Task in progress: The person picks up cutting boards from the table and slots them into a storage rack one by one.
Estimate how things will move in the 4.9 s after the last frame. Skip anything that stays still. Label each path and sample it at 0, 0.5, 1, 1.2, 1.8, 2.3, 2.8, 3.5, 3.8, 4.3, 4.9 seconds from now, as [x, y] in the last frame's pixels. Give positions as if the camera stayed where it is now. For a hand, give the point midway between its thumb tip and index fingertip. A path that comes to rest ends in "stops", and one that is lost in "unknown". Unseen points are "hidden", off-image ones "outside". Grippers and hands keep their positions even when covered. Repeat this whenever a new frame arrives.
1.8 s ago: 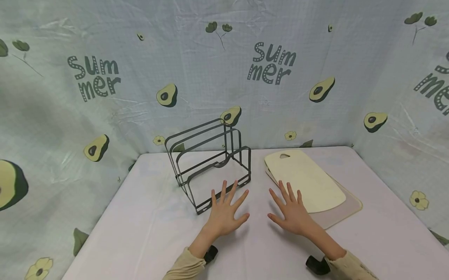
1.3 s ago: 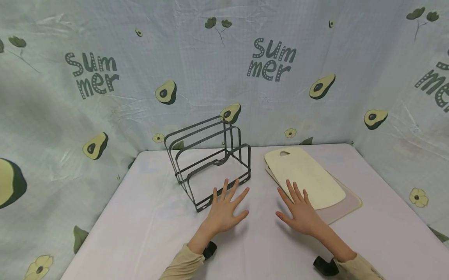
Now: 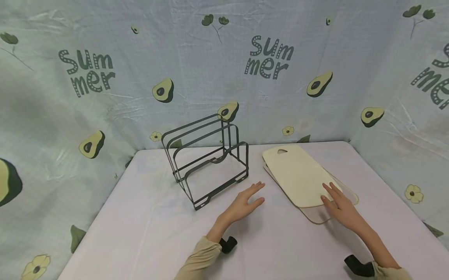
cream cutting board: [301, 176] [301, 176] [301, 176] [301, 176] [301, 176] [301, 177] [299, 180] [297, 181] [296, 182] [293, 186] [287, 193]
left hand: [261, 191] [272, 194] [270, 192] [272, 192] [277, 194] [275, 195] [271, 198] [265, 198] [263, 197] [261, 199] [250, 204]
right hand: [319, 191] [340, 183] [344, 175] [345, 173] [342, 169] [338, 171] [337, 177] [331, 184] [331, 186] [326, 184] [317, 175]

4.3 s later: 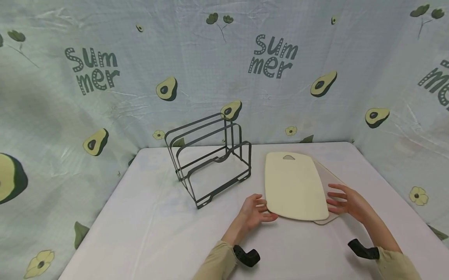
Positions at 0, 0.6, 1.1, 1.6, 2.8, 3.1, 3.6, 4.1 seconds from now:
cream cutting board: [295, 186] [290, 194] [283, 197] [278, 197] [270, 203] [270, 205] [269, 203] [267, 199]
left hand: [263, 199] [253, 203] [244, 203] [236, 201] [217, 198] [215, 198] [212, 193] [210, 186]
right hand: [329, 184] [320, 176] [318, 168] [312, 165] [316, 178] [314, 182] stops

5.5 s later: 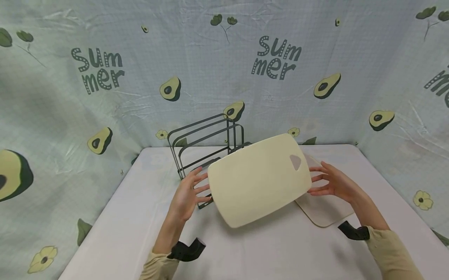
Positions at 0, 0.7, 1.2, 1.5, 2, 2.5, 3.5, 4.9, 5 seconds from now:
cream cutting board: [260, 180] [246, 164] [239, 153] [232, 147] [223, 134] [213, 121] [198, 97] [191, 98] [191, 99]
left hand: [198, 171] [183, 159] [174, 153] [163, 148] [154, 139] [143, 127] [124, 101] [134, 105] [136, 106]
right hand: [310, 166] [300, 152] [294, 144] [289, 139] [280, 126] [270, 114] [254, 97] [241, 94] [241, 95]

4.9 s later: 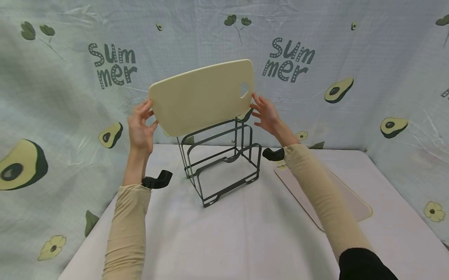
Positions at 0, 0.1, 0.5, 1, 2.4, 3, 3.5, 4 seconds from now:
cream cutting board: [203, 97] [203, 98] [204, 104] [204, 113] [210, 135] [211, 141] stops
left hand: [149, 102] [150, 103] [154, 108] [157, 118] [170, 136] [172, 142] stops

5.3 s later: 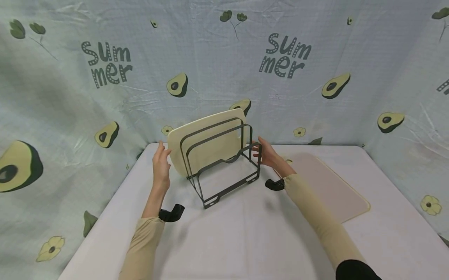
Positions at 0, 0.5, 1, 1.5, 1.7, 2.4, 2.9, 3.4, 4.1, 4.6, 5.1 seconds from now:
pink cutting board: [322, 187] [322, 187] [322, 187] [322, 187] [322, 187] [322, 187] [322, 187] [322, 187] [322, 187] [317, 185] [311, 185]
left hand: [162, 145] [157, 149] [168, 157] [198, 160] [212, 160] [251, 165] [271, 178] [289, 197] [305, 212] [304, 212] [288, 205]
right hand: [252, 140] [258, 143] [269, 153] [291, 167] [302, 172] [349, 183] [360, 188] [357, 180] [348, 169] [344, 172] [344, 182]

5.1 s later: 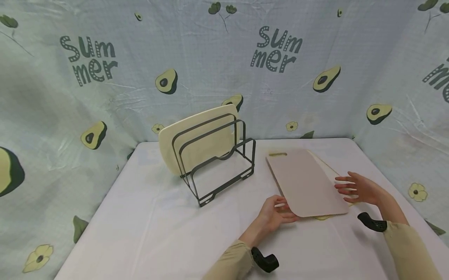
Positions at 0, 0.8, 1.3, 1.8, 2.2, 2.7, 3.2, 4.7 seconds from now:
pink cutting board: [306, 183] [296, 192] [294, 197] [292, 199] [288, 199] [282, 199] [278, 199] [275, 200]
left hand: [283, 200] [264, 199] [258, 202] [253, 202] [244, 199] [228, 194] [221, 193] [221, 195]
right hand: [336, 176] [324, 179] [320, 174] [321, 166] [319, 165] [319, 171] [319, 176] [314, 183]

